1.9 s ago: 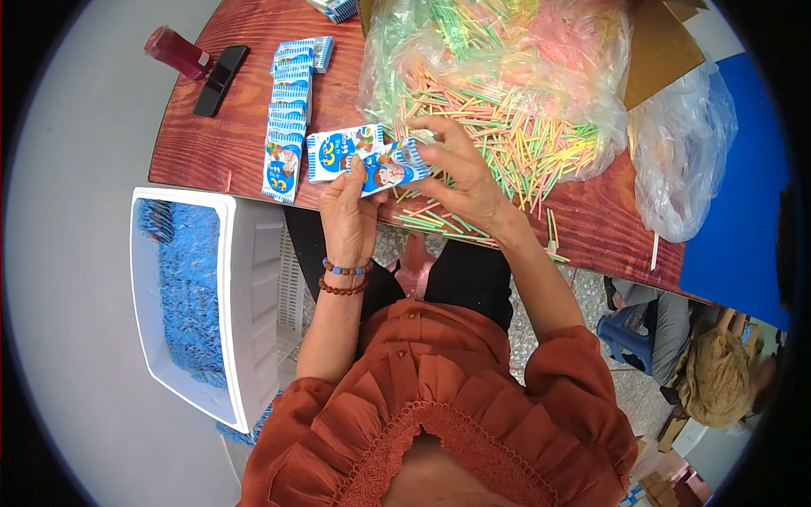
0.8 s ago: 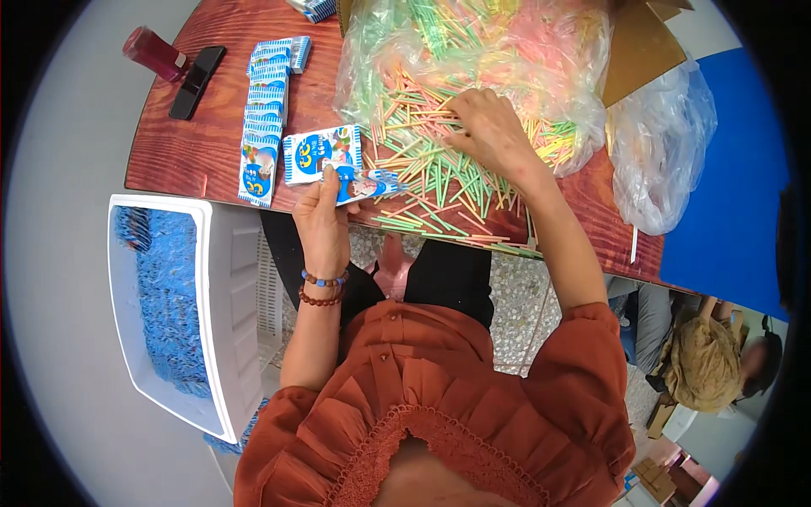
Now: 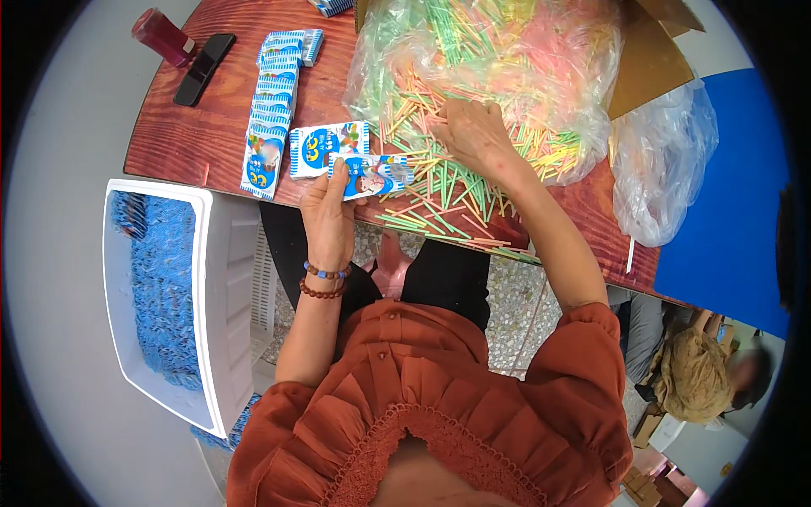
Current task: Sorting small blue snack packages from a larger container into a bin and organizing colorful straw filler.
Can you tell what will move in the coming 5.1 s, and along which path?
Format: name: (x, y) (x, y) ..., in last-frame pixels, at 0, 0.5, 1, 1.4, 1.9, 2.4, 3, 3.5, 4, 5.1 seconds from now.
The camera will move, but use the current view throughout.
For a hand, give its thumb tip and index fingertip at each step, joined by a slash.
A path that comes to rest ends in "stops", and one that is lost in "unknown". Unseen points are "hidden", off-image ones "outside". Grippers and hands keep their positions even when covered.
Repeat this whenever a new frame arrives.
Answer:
blue and white snack packet: (374, 176) (375, 175) (376, 155) (394, 133) (404, 137) (400, 136) (409, 130) (411, 127) (399, 100) (274, 152)
bunch of pink candy straws: hidden (438, 117) (478, 89) (499, 79) (491, 87) (480, 109) (474, 106) (465, 100) hidden hidden
left hand: (338, 164)/(355, 167) (338, 163)/(355, 166) (341, 149)/(359, 152) (359, 128)/(377, 133) (368, 130)/(386, 140) (373, 132)/(390, 140) (381, 126)/(399, 127) (386, 123)/(404, 123) (370, 113)/(390, 98) (292, 156)/(235, 136)
right hand: (444, 125)/(454, 120) (447, 129)/(452, 122) (474, 77)/(463, 76) (505, 67)/(500, 57) (495, 82)/(480, 72) (471, 103)/(463, 96) (476, 98)/(451, 85) (459, 103)/(436, 91) (438, 102)/(434, 73) (272, 126)/(282, 116)

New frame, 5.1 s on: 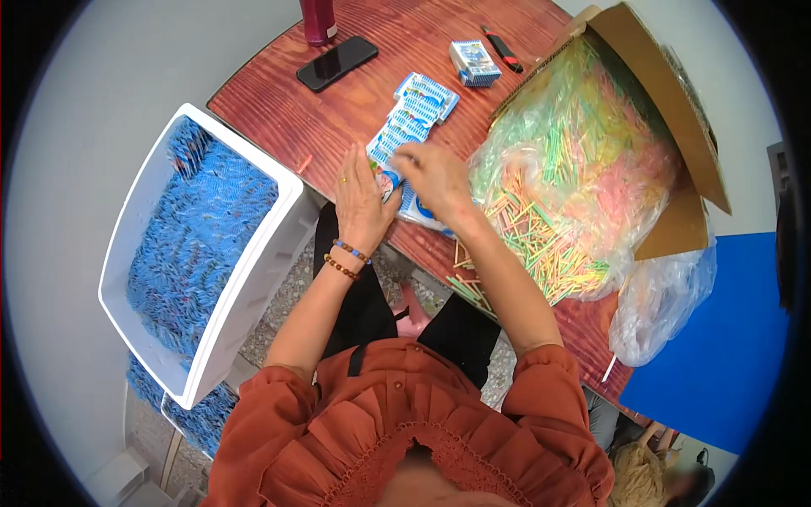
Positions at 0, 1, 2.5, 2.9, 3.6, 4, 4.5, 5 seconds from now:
batch of blue snack packets: (400, 137) (383, 164) (367, 159) (367, 154) (357, 158) (288, 148) (161, 178) (170, 168)
left hand: (395, 190)/(360, 146) (399, 193)/(347, 154) (401, 195)/(337, 141) (398, 181)/(335, 137) (363, 200)/(346, 176) (315, 195)/(288, 169) (177, 204)/(158, 195) (186, 195)/(172, 190)
right hand: (397, 158)/(405, 152) (393, 130)/(401, 134) (372, 205)/(385, 132) (363, 187)/(383, 136) (361, 177)/(380, 131) (295, 165)/(305, 120) (158, 190)/(169, 166) (176, 174)/(175, 155)

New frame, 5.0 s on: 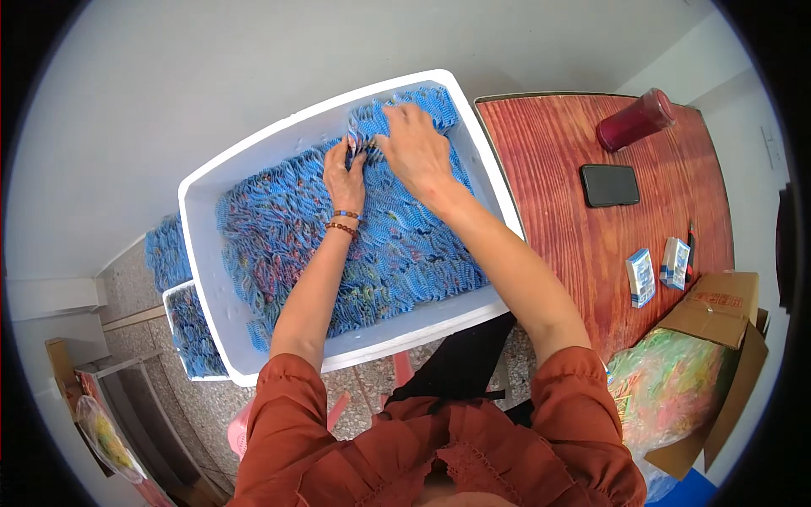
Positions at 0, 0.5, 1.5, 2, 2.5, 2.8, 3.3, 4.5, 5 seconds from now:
batch of blue snack packets: (370, 123) (376, 122) (395, 151) stops
blue and white snack packet: (590, 378) (590, 378) (591, 375) (581, 366) (590, 365) (604, 374) (585, 392) (580, 403) (580, 411)
left hand: (359, 157)/(346, 138) (357, 156)/(344, 139) (342, 140)/(334, 127) (338, 139)/(318, 121) (574, 357)/(583, 345) (607, 360)/(608, 354) (589, 373)/(591, 371) (584, 382)/(583, 383) (589, 388)/(587, 393)
right hand: (380, 141)/(392, 117) (388, 154)/(379, 146) (607, 382)/(608, 372) (580, 374)/(602, 358) (601, 365)/(603, 361) (613, 377)/(611, 373) (595, 396)/(588, 398) (593, 412)/(587, 408) (569, 432)/(583, 422)

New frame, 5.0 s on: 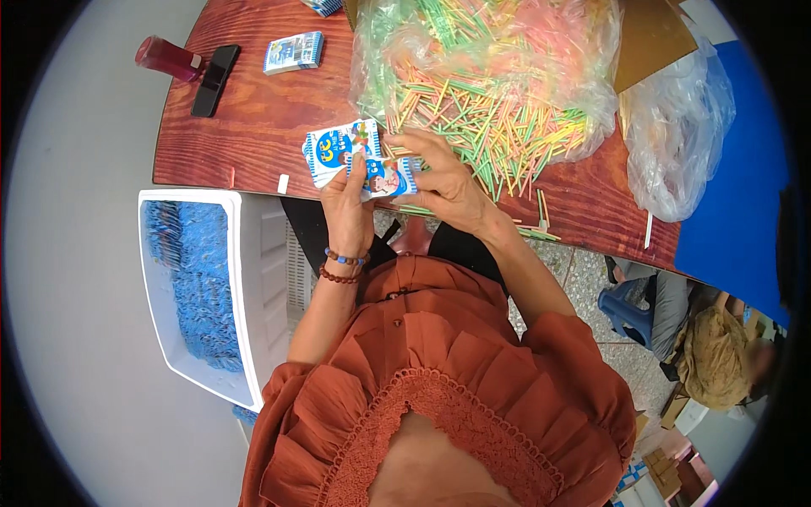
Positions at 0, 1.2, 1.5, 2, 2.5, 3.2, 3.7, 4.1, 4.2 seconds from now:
blue and white snack packet: (384, 177) (395, 175) (391, 175) (408, 148) (413, 143) (407, 142) (378, 127) (284, 90) (288, 75)
bunch of pastel candy straws: hidden hidden (511, 115) (485, 108) (485, 102) (438, 117) hidden hidden hidden
left hand: (352, 158)/(371, 158) (360, 162)/(377, 163) (358, 159)/(375, 160) (379, 139)/(396, 144) (380, 136)/(396, 145) (381, 131)/(401, 128) (357, 121)/(368, 111) (256, 111)/(259, 104) (252, 116)/(249, 111)
right hand: (402, 203)/(390, 181) (496, 143)/(503, 131) (503, 125)/(512, 122) (487, 100)/(474, 93) (489, 91)/(466, 96) (446, 119)/(426, 94) (402, 124)/(405, 95) (295, 66)/(305, 61) (290, 53)/(301, 46)

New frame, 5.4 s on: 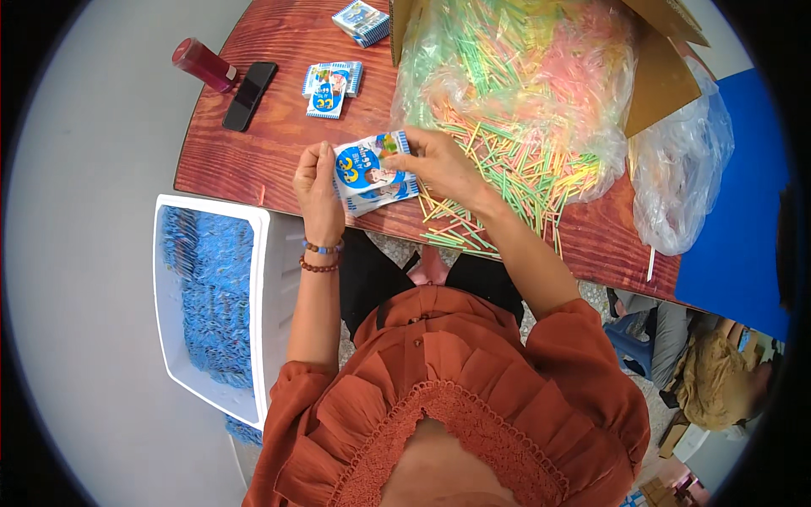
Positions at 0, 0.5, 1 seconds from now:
blue and white snack packet: (371, 162) (399, 188) (412, 192)
left hand: (328, 149)/(337, 150) (372, 173)/(378, 171) (384, 174)/(399, 170)
right hand: (390, 156)/(387, 152) (419, 183)/(422, 188) (429, 212)/(422, 192)

